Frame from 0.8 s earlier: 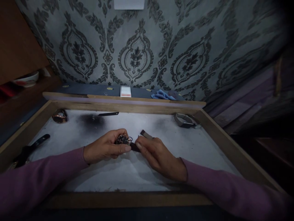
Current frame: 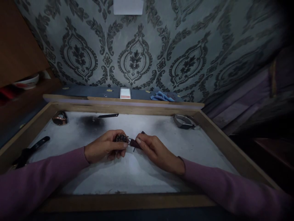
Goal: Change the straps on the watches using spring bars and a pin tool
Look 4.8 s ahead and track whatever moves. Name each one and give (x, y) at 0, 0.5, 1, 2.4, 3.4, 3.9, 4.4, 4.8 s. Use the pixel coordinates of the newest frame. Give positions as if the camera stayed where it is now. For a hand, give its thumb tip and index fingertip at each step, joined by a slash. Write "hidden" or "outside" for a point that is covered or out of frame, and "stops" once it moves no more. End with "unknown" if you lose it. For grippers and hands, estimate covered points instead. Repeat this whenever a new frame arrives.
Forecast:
round dark watch case: (121, 139) (118, 140) (119, 141) (119, 142) stops
long brown watch strap: (135, 144) (141, 135) (145, 129) (144, 129) (143, 129) (144, 128) (143, 128) (146, 126)
left hand: (132, 144)/(124, 144) (126, 145)/(120, 145) (124, 146)/(120, 147) (125, 147)/(121, 147) (127, 134)/(129, 135) (137, 126)/(138, 126) (139, 125)/(138, 128) (141, 122)/(139, 126)
right hand: (136, 139)/(143, 149) (140, 131)/(147, 141) (145, 125)/(151, 133) (146, 124)/(148, 128) (148, 131)/(149, 131) (147, 131)/(148, 130) (147, 131)/(147, 130) (144, 130)/(144, 125)

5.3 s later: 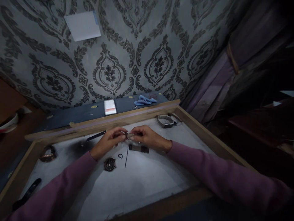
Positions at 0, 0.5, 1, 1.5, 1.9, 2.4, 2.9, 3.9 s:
left hand: (127, 137)/(128, 134) (126, 141)/(128, 137) (126, 140)/(128, 138) (125, 140)/(127, 137) (121, 141)/(122, 140) (118, 142)/(119, 141) (118, 143)/(118, 138) (114, 164)/(117, 165)
right hand: (129, 139)/(130, 140) (129, 139)/(129, 141) (128, 140)/(130, 142) (129, 139)/(129, 139) (131, 139)/(129, 137) (132, 136)/(131, 135) (140, 131)/(137, 125) (137, 139)/(133, 135)

